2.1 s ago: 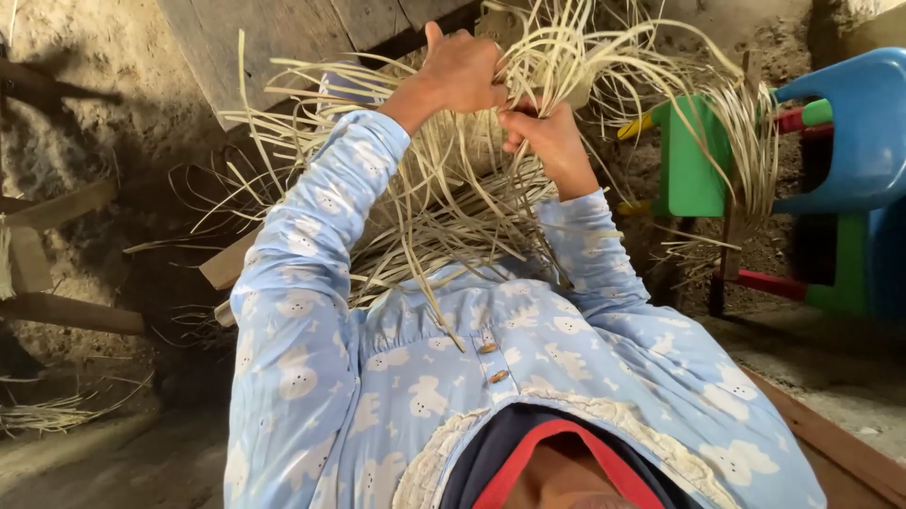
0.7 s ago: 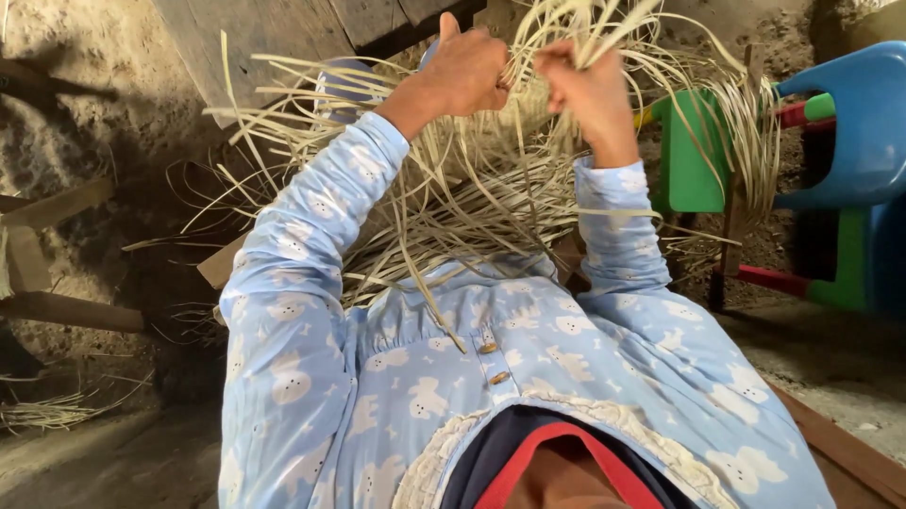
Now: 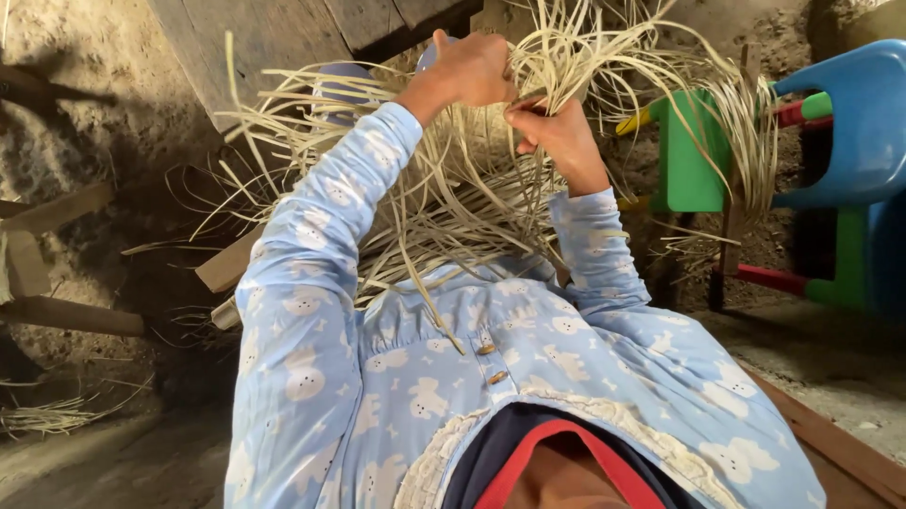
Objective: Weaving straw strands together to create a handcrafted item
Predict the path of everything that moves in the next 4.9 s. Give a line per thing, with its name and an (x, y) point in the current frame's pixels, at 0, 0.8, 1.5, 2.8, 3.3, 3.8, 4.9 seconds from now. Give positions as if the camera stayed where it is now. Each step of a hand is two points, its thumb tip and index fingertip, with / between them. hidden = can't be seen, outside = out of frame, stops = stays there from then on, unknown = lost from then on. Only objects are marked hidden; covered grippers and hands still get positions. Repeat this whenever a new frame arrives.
partly woven straw piece with loose strands: (456, 137) (456, 140) (454, 140) (457, 138) (455, 145) (452, 145) (429, 153)
left hand: (513, 91)/(487, 84) (511, 100)/(495, 91) (511, 96)/(490, 89) (490, 83)/(484, 88) (487, 84)/(503, 97) (514, 94)/(500, 99) unknown
right hand: (510, 115)/(513, 118) (523, 87)/(521, 111) (525, 79)/(533, 85) outside (822, 133)/(835, 152) (599, 116)/(602, 108) (502, 115)/(498, 112)

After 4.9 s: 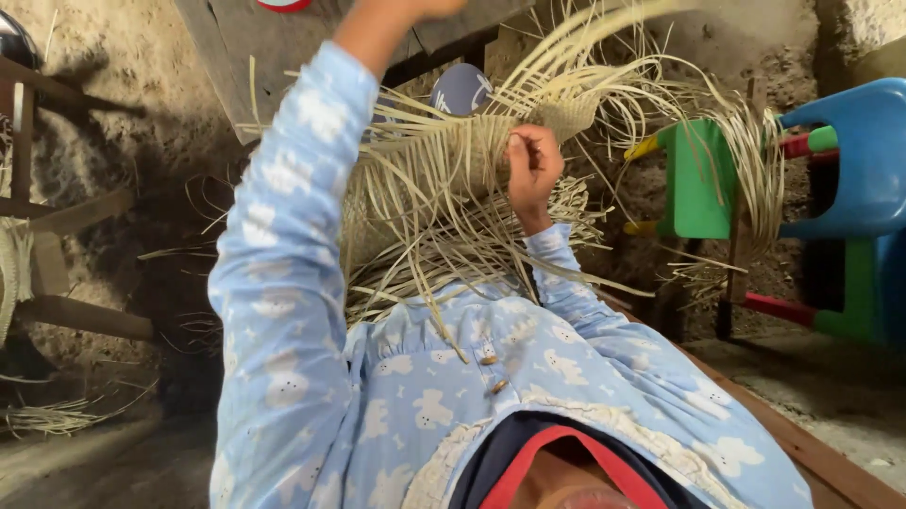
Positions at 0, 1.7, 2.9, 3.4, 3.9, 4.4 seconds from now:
partly woven straw piece with loose strands: (442, 167) (421, 171) (461, 170) (452, 158) (459, 155) (448, 157)
right hand: (514, 134)/(509, 131) (505, 127)/(491, 114) (534, 127)/(547, 138) (537, 112)/(528, 108) (552, 90)/(548, 74) (533, 120)/(538, 122)

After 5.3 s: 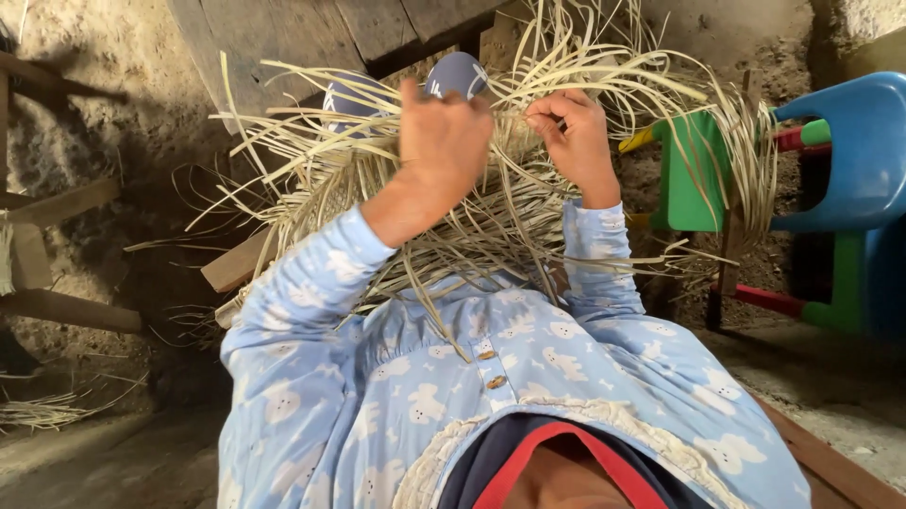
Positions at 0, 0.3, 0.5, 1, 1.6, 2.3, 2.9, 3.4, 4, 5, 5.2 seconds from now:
left hand: (467, 128)/(455, 121) (352, 72)/(355, 78) (379, 67)/(388, 64) (492, 95)/(459, 98) (436, 82)/(446, 97) (437, 80)/(435, 94) (443, 79)/(434, 98) (466, 84)/(448, 108) (465, 95)/(450, 115) (458, 88)/(451, 111) (464, 92)/(454, 114)
right hand: (528, 116)/(528, 113) (534, 115)/(532, 115) (524, 112)/(523, 109) (502, 102)/(503, 102) (482, 80)/(475, 74) (466, 76)/(463, 70) (469, 107)/(472, 109) (484, 106)/(478, 105) (478, 117)/(476, 119) (485, 81)/(485, 83) (488, 97)/(488, 107)

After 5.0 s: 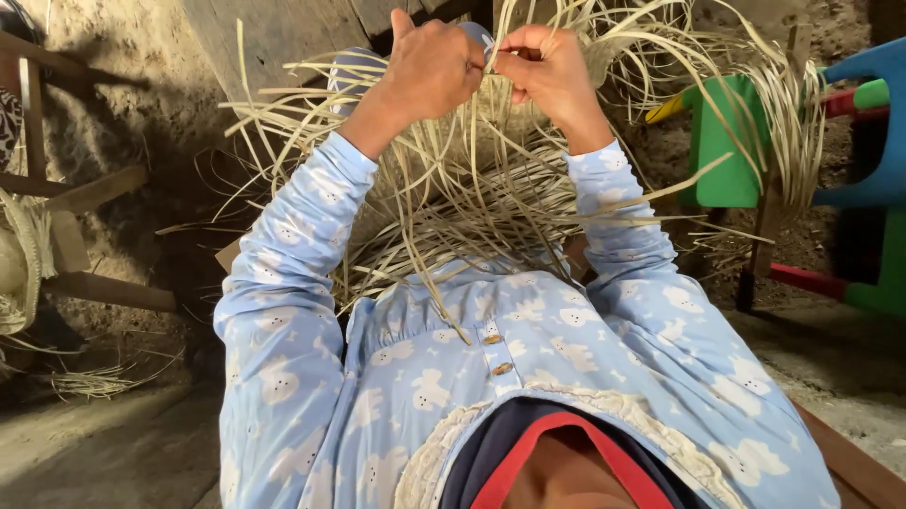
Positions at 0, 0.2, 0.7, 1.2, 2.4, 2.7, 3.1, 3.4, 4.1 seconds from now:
partly woven straw piece with loose strands: (446, 139) (439, 140) (444, 142) (437, 145) (421, 152) stops
left hand: (466, 66)/(458, 91) (473, 70)/(462, 95) (489, 75)/(474, 94) (475, 64)/(478, 95) (506, 98)/(495, 86) (509, 97)/(497, 87) (501, 94)/(496, 92) stops
right hand: (494, 57)/(494, 60) (497, 75)/(496, 86) (483, 104)/(484, 100) (492, 112)/(491, 120) (506, 107)/(495, 135) (517, 100)/(498, 135) (511, 98)/(494, 143) stops

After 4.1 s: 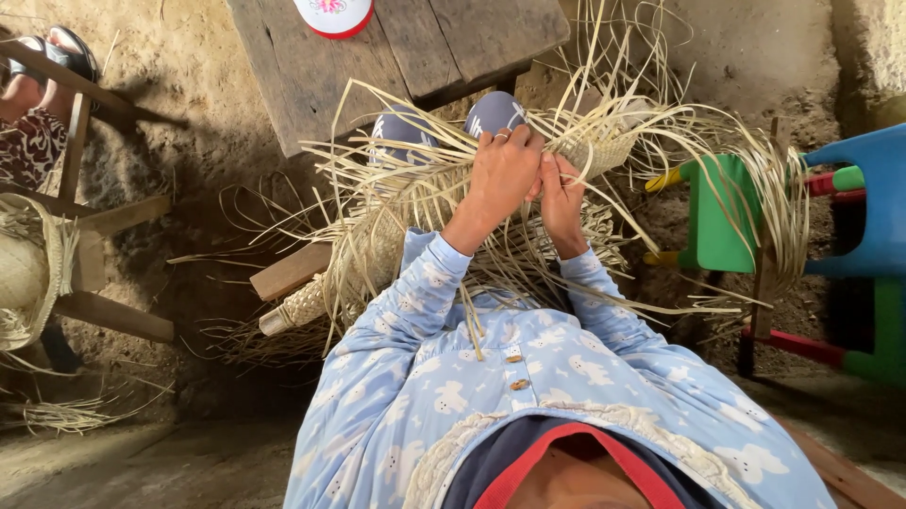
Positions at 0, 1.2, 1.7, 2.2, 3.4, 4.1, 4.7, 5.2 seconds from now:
partly woven straw piece with loose strands: (459, 197) (462, 196) (499, 189) (490, 185) (486, 188) (483, 186) stops
left hand: (532, 154)/(533, 150) (538, 156)/(533, 150) (527, 139)/(515, 152) (529, 133)/(511, 142) (521, 137)/(504, 149) (527, 137)/(507, 142) (531, 138)/(513, 143) (536, 143)/(518, 153)
right hand: (547, 152)/(531, 188) (548, 151)/(533, 190) (653, 137)/(626, 164) (555, 152)/(543, 152) (537, 127)/(538, 125) (531, 164)/(537, 159) (534, 158)/(528, 157) (537, 155)/(534, 158)

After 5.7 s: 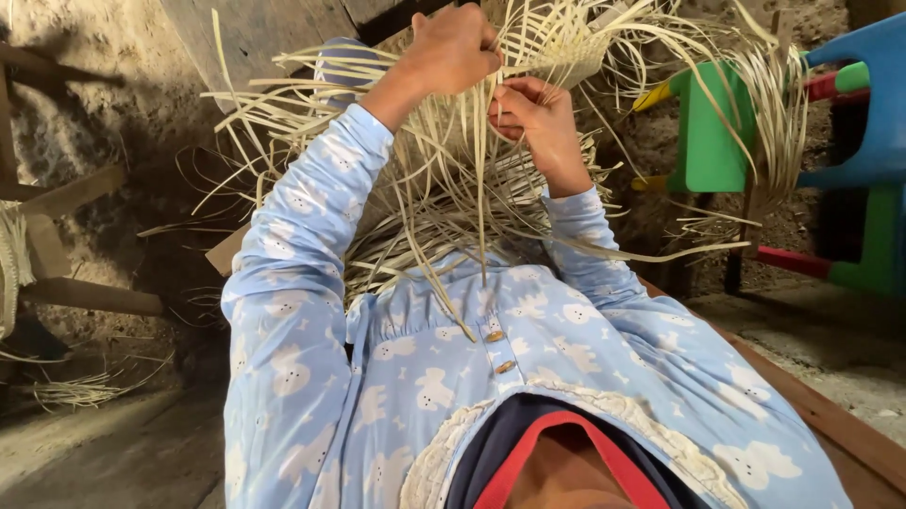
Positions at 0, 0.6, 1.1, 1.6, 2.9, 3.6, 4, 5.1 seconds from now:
left hand: (500, 56)/(476, 74) (500, 68)/(476, 82) (501, 56)/(477, 71) (496, 59)/(478, 64) (494, 56)/(481, 72) (511, 60)/(488, 63) stops
right hand: (495, 89)/(493, 89) (515, 50)/(511, 55) (498, 95)/(498, 88) (507, 111)/(498, 92) (512, 77)/(516, 82) (526, 68)/(524, 75) (514, 87)/(511, 86) (509, 87)/(511, 95)

